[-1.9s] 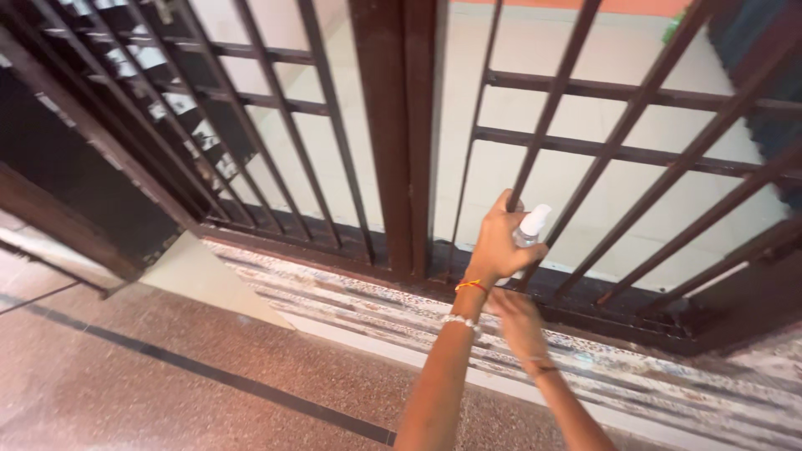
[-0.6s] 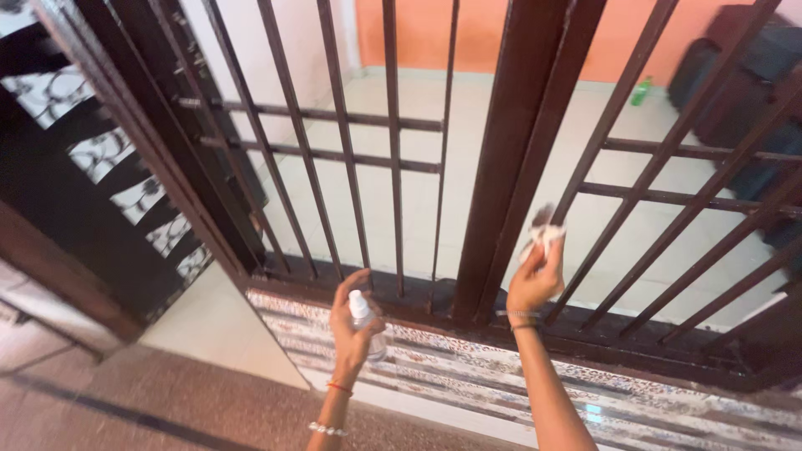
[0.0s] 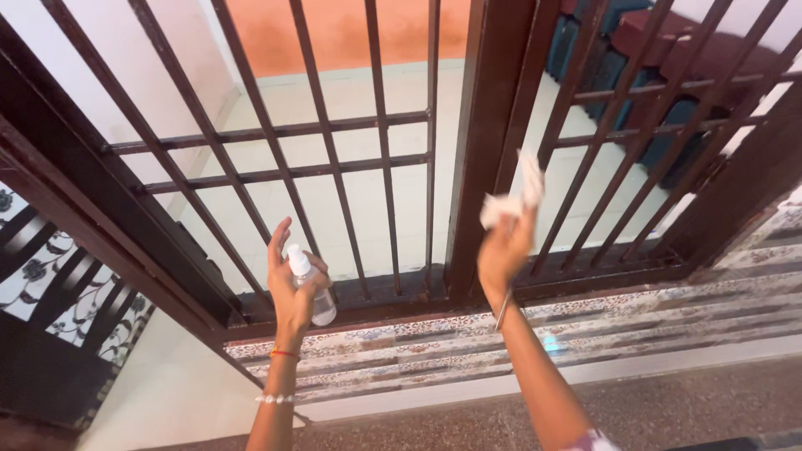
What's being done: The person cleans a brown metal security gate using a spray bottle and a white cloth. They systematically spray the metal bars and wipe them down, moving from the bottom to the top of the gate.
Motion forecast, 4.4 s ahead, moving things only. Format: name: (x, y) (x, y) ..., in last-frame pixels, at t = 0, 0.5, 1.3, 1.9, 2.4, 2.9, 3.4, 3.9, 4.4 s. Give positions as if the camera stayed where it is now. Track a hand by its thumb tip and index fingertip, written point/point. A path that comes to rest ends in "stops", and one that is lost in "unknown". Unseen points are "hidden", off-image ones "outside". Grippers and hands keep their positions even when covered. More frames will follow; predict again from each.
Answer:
small clear spray bottle with white nozzle: (312, 286) (314, 287) (338, 262) (347, 260) (350, 259) (351, 264) (349, 262) (407, 251) (423, 252)
white cloth: (516, 197) (477, 280) (490, 286) (504, 182) (483, 277) (500, 185) (473, 283) (468, 319) (479, 308)
left hand: (321, 282)/(323, 275) (327, 282)/(327, 268) (344, 260)/(344, 254) (356, 259)/(356, 255) (363, 262)/(358, 255) (366, 269)/(358, 262) (365, 269)/(356, 261) (417, 267)/(407, 251) (434, 266)/(422, 246)
right hand: (505, 212)/(525, 189) (450, 279)/(487, 272) (512, 256)/(499, 271) (480, 191)/(528, 176) (478, 268)/(498, 269) (451, 246)/(479, 192) (467, 302)/(462, 283) (452, 327)/(463, 309) (433, 334)/(446, 296)

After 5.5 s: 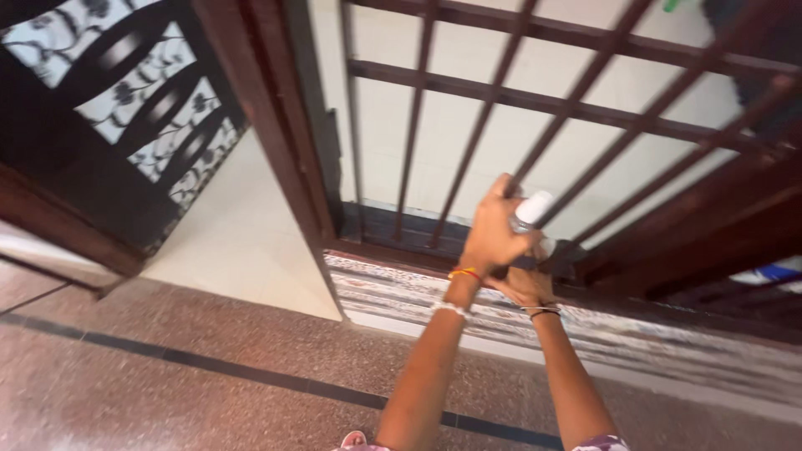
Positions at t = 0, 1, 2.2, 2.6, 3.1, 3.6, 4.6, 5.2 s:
small clear spray bottle with white nozzle: (526, 217) (587, 235) (372, 175) (421, 157) (452, 135) (447, 140) (429, 142) (430, 146)
white cloth: (541, 251) (435, 233) (671, 167) (657, 195) (603, 247) (604, 232) (605, 196) (600, 141)
left hand: (540, 235)/(533, 208) (598, 257)/(586, 227) (391, 180)/(384, 171) (436, 158)/(434, 154) (468, 157)/(458, 144) (464, 163)/(456, 147) (447, 163)/(437, 151) (449, 166)/(440, 154)
right hand: (479, 280)/(510, 245) (397, 283)/(421, 239) (665, 187)/(690, 172) (648, 198)/(661, 188) (605, 251)/(615, 248) unknown

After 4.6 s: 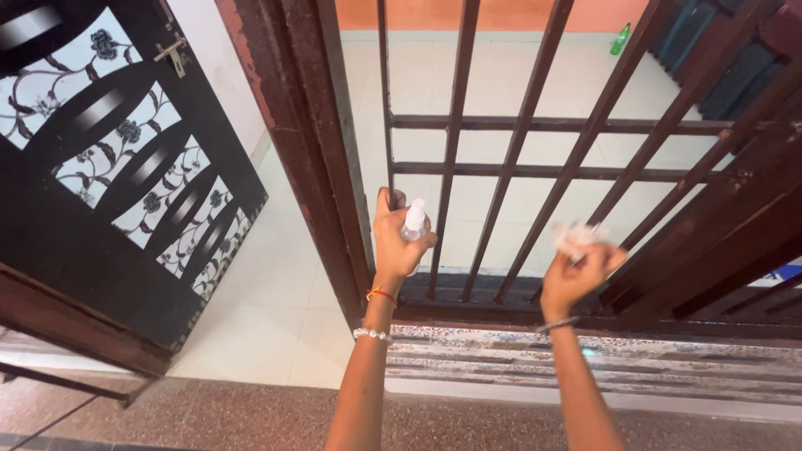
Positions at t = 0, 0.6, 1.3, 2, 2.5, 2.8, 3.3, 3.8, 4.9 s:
small clear spray bottle with white nozzle: (414, 225) (416, 229) (418, 229) (427, 228) (426, 226) (417, 289) (404, 335) (399, 363) (409, 241)
white cloth: (581, 241) (561, 200) (502, 291) (477, 267) (463, 202) (447, 239) (437, 228) (399, 246) (493, 215)
left hand: (433, 241)/(423, 232) (436, 243)/(426, 234) (437, 244)/(428, 235) (445, 248)/(437, 237) (443, 243)/(436, 232) (427, 284)/(428, 275) (410, 332)/(416, 319) (404, 359)/(387, 321) (425, 251)/(422, 236)
right hand: (565, 243)/(575, 246) (549, 229)/(568, 215) (504, 292)/(508, 285) (485, 263)/(491, 252) (461, 212)/(465, 202) (453, 234)/(457, 226) (426, 246)/(430, 232) (401, 258)/(411, 247) (508, 211)/(501, 199)

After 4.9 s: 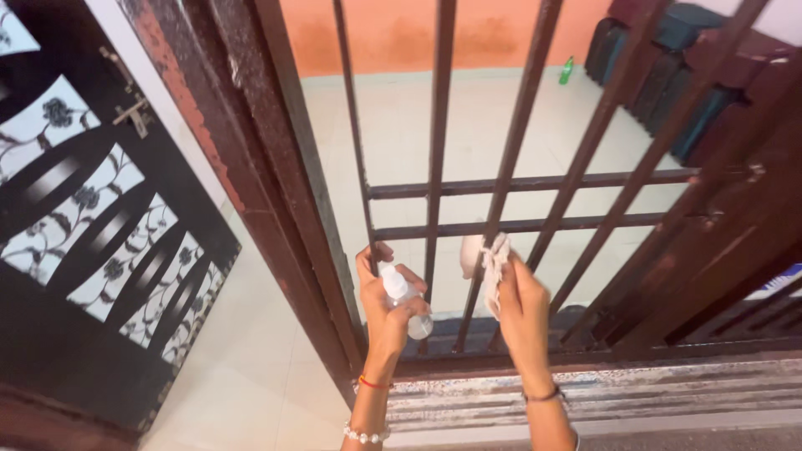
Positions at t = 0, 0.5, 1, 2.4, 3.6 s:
small clear spray bottle with white nozzle: (406, 301) (401, 302) (398, 306) (349, 299) (345, 309)
white cloth: (487, 264) (453, 320) (541, 263) (611, 257) (562, 337)
left hand: (423, 311)/(419, 294) (416, 314)/(412, 297) (412, 313)/(410, 298) (359, 301)/(358, 292) (357, 312)/(352, 294)
right hand: (503, 260)/(493, 246) (460, 313)/(465, 312) (546, 279)/(558, 272) (592, 286)/(615, 285) (567, 336)/(569, 328)

